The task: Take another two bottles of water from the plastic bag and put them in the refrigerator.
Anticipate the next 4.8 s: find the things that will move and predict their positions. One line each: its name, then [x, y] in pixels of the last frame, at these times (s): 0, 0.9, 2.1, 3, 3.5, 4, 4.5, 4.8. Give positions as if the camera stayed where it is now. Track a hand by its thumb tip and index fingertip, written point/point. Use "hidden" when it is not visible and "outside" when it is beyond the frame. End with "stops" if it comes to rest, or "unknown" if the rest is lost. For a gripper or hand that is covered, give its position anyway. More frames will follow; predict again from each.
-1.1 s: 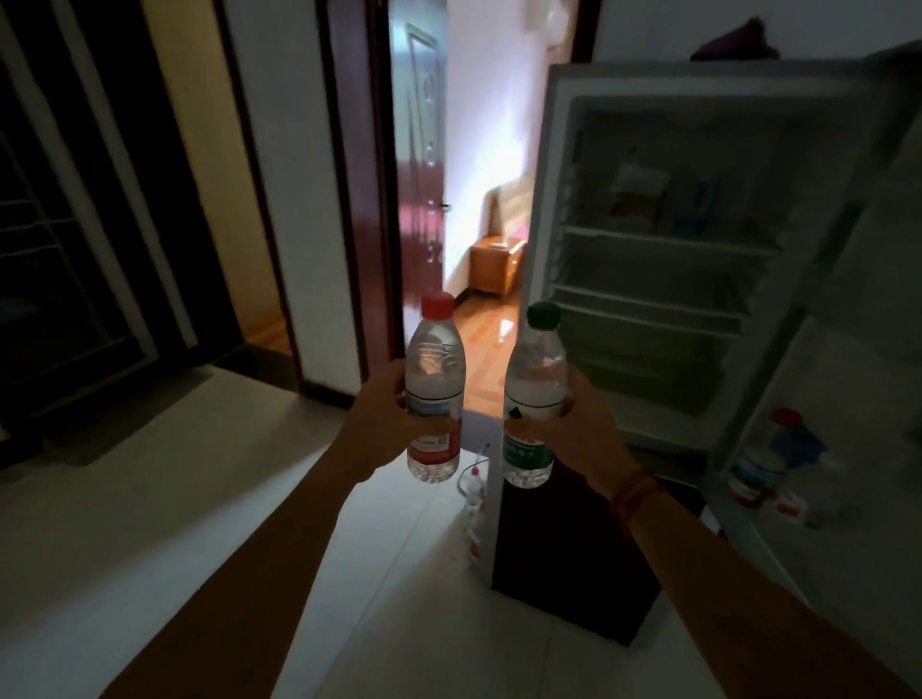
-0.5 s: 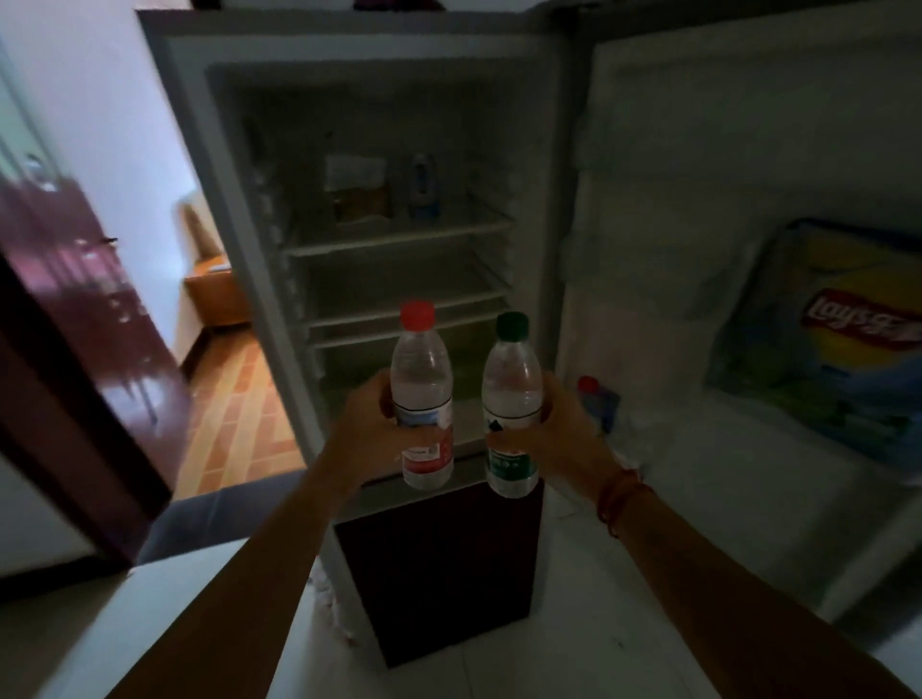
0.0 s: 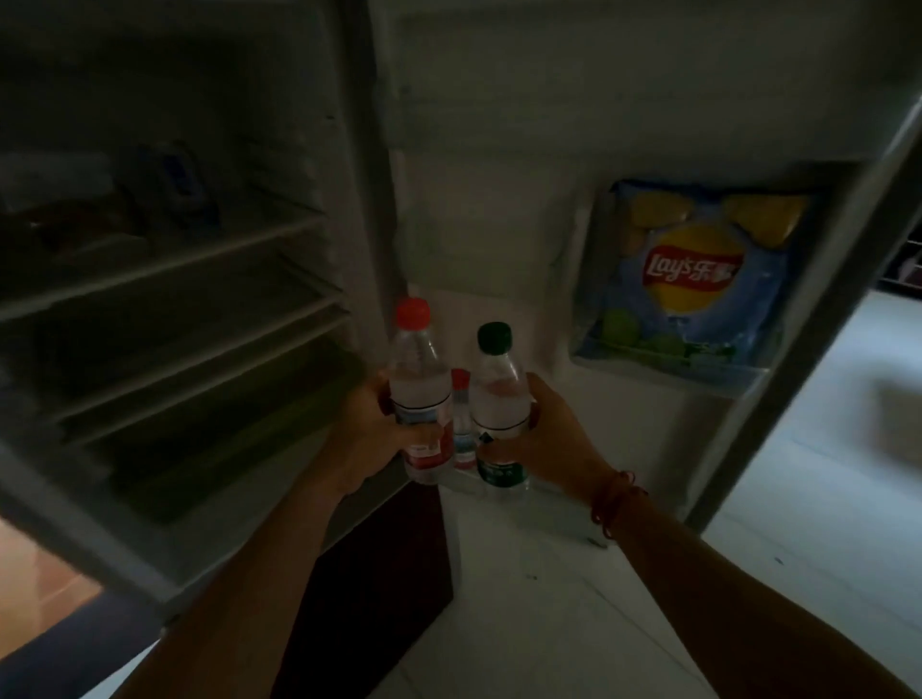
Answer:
red-capped water bottle: [421, 392] [560, 461] [581, 437] [572, 450] stops
green-capped water bottle: [500, 408] [639, 494] [634, 453] [627, 467] [627, 469] stops
left hand: [435, 434]/[422, 380] [569, 494]/[574, 455] [592, 466]/[578, 414] [584, 487]/[572, 435] [582, 482]/[569, 442] [568, 460]/[552, 422] [553, 473]/[520, 409] [538, 484]/[499, 413]
right hand: [478, 454]/[497, 390] [608, 511]/[639, 464] [602, 467]/[642, 432] [601, 482]/[630, 456] [604, 489]/[644, 453] [613, 478]/[677, 429] [616, 486]/[659, 418] [613, 488]/[653, 418]

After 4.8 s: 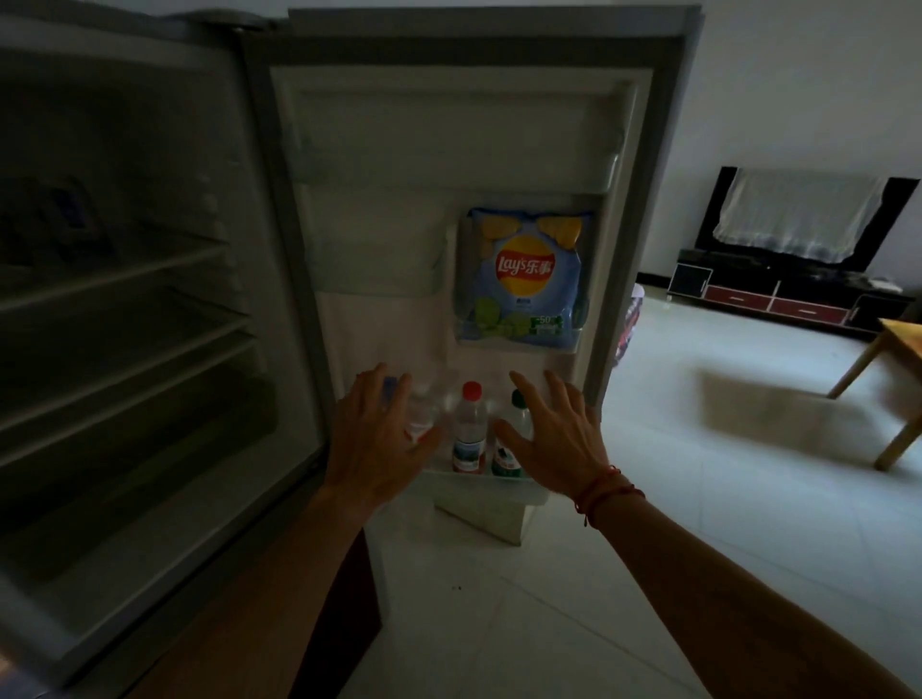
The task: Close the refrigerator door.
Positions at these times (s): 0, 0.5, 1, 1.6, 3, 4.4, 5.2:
upper refrigerator door: [461, 267] [461, 267] [461, 267] [462, 257] [454, 297] [170, 350] [132, 291]
left hand: [440, 426]/[406, 382] [422, 455]/[389, 409] [503, 440]/[467, 394] [681, 330]/[676, 282] [634, 354]/[632, 325] [84, 577]/outside outside
right hand: [493, 420]/[516, 370] [503, 450]/[530, 391] [575, 429]/[605, 375] [645, 344]/[664, 328] [630, 374]/[616, 356] [90, 583]/[140, 434] outside

